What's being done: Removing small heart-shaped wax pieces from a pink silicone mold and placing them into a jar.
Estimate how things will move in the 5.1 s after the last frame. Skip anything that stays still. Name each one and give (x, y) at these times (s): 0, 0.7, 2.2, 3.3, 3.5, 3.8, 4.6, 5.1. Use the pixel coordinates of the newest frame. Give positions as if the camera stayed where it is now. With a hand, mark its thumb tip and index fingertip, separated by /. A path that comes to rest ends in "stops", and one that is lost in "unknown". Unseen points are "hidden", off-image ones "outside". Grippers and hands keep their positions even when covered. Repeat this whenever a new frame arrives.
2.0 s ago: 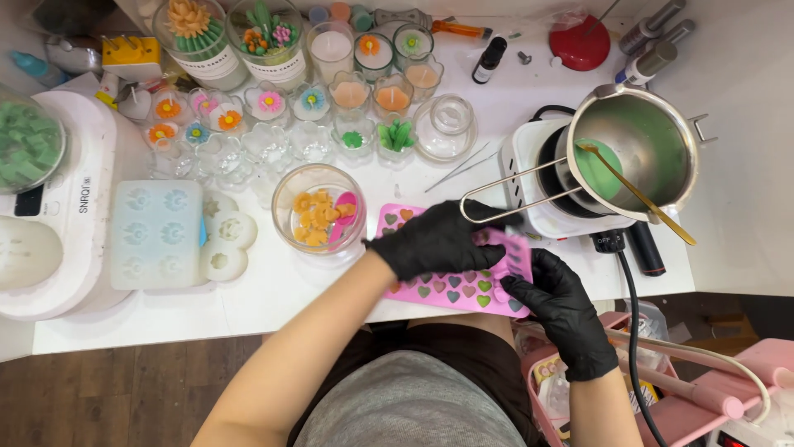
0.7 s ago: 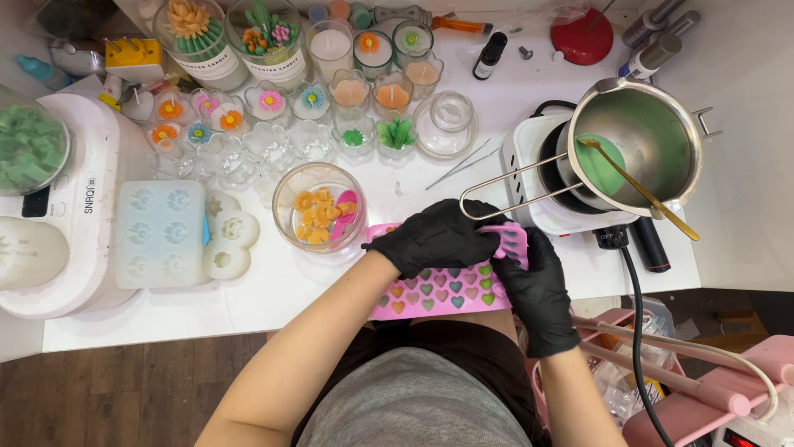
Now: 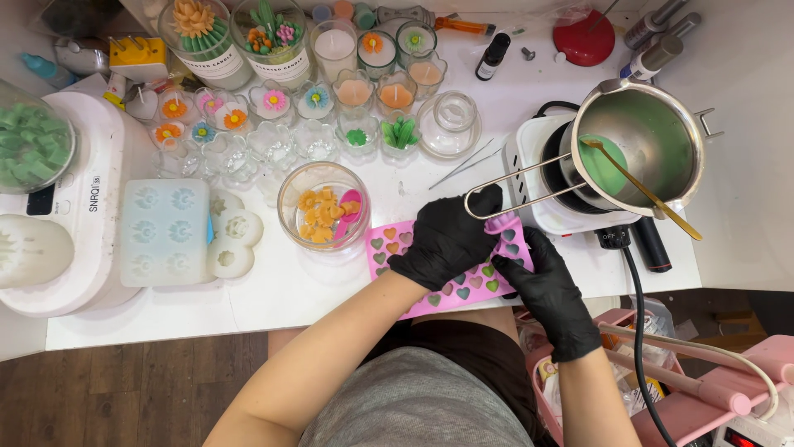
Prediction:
pink silicone heart mold: (452, 264) (453, 264) (451, 281) (455, 278) (453, 279) (451, 283) (457, 277) (454, 275)
left hand: (493, 228)/(492, 208) (497, 226)/(491, 191) (395, 282)/(383, 264) (410, 272)/(409, 264) (400, 274)/(393, 255) (391, 287)/(387, 272) (405, 277)/(397, 261) (400, 283)/(392, 262)
right hand: (499, 263)/(506, 231) (520, 269)/(519, 240) (523, 302)/(530, 268) (432, 287)/(427, 254) (444, 277)/(434, 250) (437, 305)/(430, 274) (444, 278)/(436, 259) (426, 299)/(427, 272)

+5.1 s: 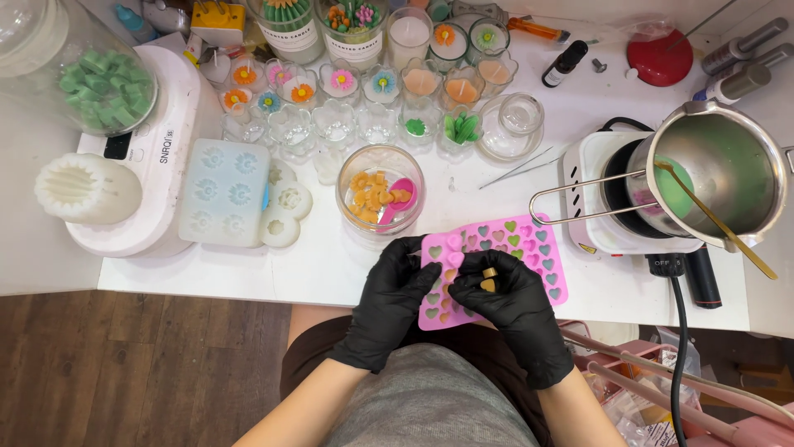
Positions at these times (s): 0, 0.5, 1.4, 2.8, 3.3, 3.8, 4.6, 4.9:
pink silicone heart mold: (494, 272) (497, 268) (463, 283) (482, 263) (484, 263) (491, 260) (487, 257) (485, 257)
bunch of yellow wax hearts: hidden hidden hidden (453, 280) (476, 299) (479, 292) (467, 275) (485, 312)
left hand: (438, 271)/(432, 249) (452, 266)/(451, 238) (436, 290)/(413, 276) (438, 304)/(426, 259) (434, 294)/(431, 274) (450, 292)/(452, 277) (436, 300)/(432, 268) (438, 298)/(432, 263)
right hand: (462, 292)/(465, 265) (465, 282)/(476, 257) (384, 188)/(375, 153) (461, 290)/(456, 267) (466, 311)/(463, 281) (460, 305)/(470, 272) (477, 280)/(466, 264) (481, 288)/(466, 283)

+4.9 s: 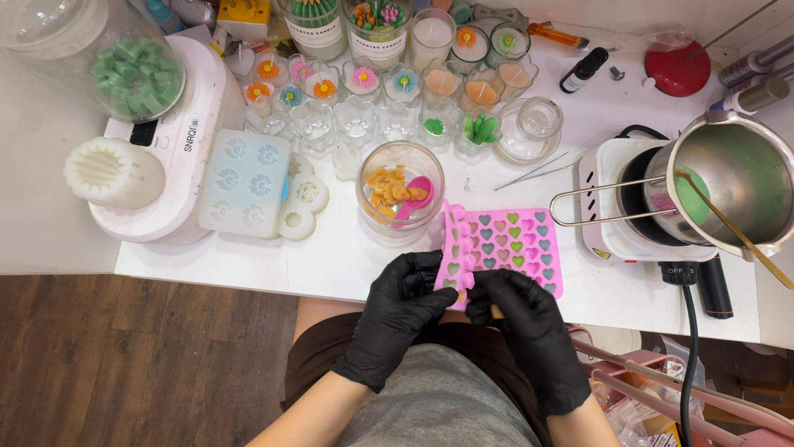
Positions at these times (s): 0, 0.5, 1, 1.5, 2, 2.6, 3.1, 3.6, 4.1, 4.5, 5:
pink silicone heart mold: (499, 256) (502, 251) (486, 264) (490, 264) (497, 271) (494, 272) (486, 268) stops
bunch of yellow wax hearts: (496, 310) (491, 282) (440, 176) hidden hidden hidden hidden hidden hidden hidden hidden
left hand: (451, 294)/(446, 260) (466, 282)/(455, 241) (438, 288)/(433, 261) (445, 268)/(440, 253) (429, 253)/(420, 241) (416, 254)/(414, 235) (415, 253)/(412, 235) (420, 254)/(416, 235) (420, 282)/(401, 242) (419, 289)/(405, 239) (413, 278)/(407, 239)
right hand: (493, 287)/(477, 282) (487, 293)/(480, 272) (457, 190)/(439, 161) (488, 241)/(480, 213) (465, 275)/(449, 247) (457, 267)/(446, 257) (456, 278)/(428, 262) (451, 287)/(425, 279) (455, 304)/(437, 289) (437, 313)/(425, 295) (458, 309)/(439, 298)

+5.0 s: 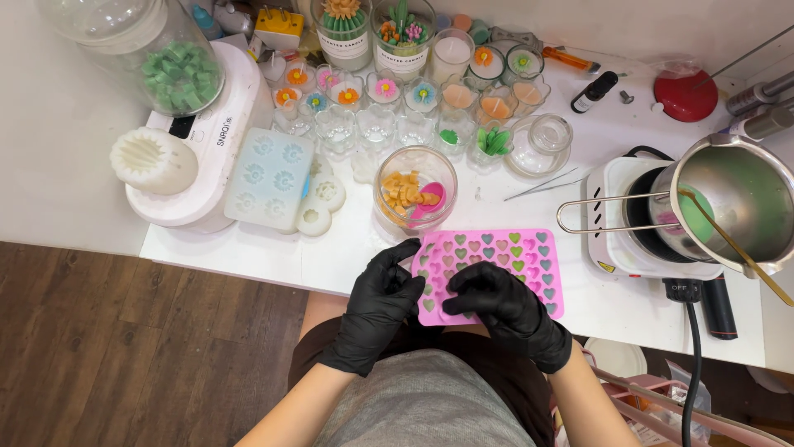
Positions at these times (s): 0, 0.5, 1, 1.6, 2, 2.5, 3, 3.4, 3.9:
left hand: (423, 284)/(418, 246) (422, 276)/(415, 251) (435, 275)/(433, 259) (443, 270)/(441, 258) (437, 262)/(433, 261) (419, 270)/(415, 262) (432, 269)/(432, 261) (439, 268)/(434, 262) (422, 280)/(417, 269)
right hand: (466, 316)/(448, 304) (460, 315)/(446, 304) (460, 288)/(456, 260) (463, 278)/(458, 256) (469, 275)/(455, 254) (465, 279)/(450, 261) (452, 288)/(448, 264) (459, 274)/(450, 261) (450, 294)/(444, 270)

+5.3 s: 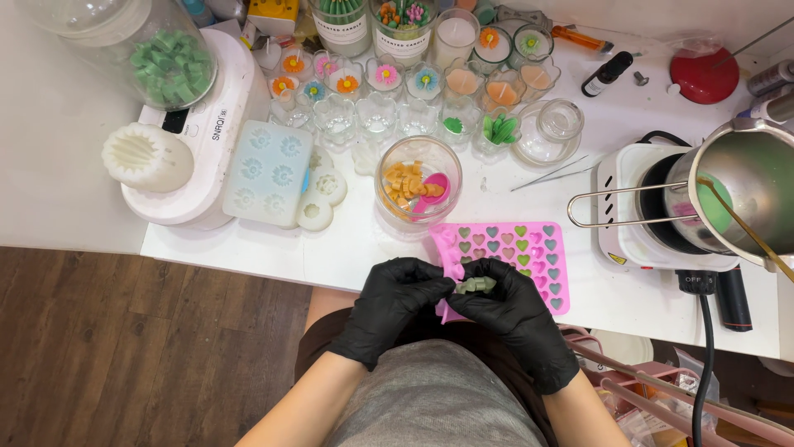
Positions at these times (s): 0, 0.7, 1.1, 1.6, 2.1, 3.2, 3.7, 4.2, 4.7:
pink silicone heart mold: (500, 271) (491, 272) (501, 270) (505, 261) (501, 258) (491, 259) (487, 262) stops
bunch of gray-green wax hearts: (475, 286) (475, 287) (488, 294) (479, 290) (475, 281) (495, 116) (413, 122) stops
left hand: (444, 287)/(444, 283) (432, 299)/(421, 274) (444, 292)/(439, 286) (456, 291)/(441, 281) (436, 281)/(435, 274) (426, 277)/(429, 269) (425, 281)/(430, 268) (425, 280)/(429, 267) (425, 272)/(427, 264)
right hand: (460, 297)/(460, 277) (490, 279)/(470, 273) (476, 300)/(468, 287) (457, 308)/(461, 283) (452, 299)/(459, 272) (465, 121)/(473, 99) (411, 103)/(410, 79) (437, 15)/(397, 49) (431, 146)/(426, 115)

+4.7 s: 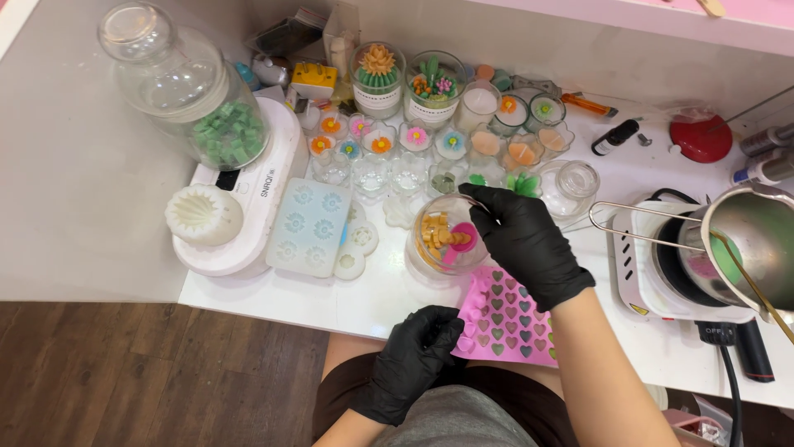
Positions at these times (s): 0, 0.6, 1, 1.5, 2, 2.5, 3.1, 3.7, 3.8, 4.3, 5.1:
pink silicone heart mold: (515, 317) (534, 316) (531, 302) (553, 294) (531, 301) (531, 302) (537, 301) (518, 303) (520, 303) (516, 304) (529, 303)
glass jar with yellow wax pieces and pink spoon: (449, 237) (424, 241) (421, 248) stops
left hand: (459, 329)/(458, 320) (478, 315)/(462, 308) (480, 291)/(473, 291) (516, 293)/(500, 273) (495, 297)/(483, 288) (481, 295)/(470, 264) (500, 295)/(491, 253) (522, 356)/(530, 316) (522, 356)/(531, 315) (504, 363)/(504, 323) (491, 267)/(494, 263)
right hand: (468, 214)/(462, 185) (475, 264)/(477, 223) (590, 295)/(605, 274) (563, 311)/(555, 289) (592, 308)/(593, 277) (605, 318)/(608, 287) (588, 323)/(599, 292) (583, 323)/(595, 297) (583, 323)/(595, 296) (583, 319)/(596, 291) (533, 304)/(526, 284)

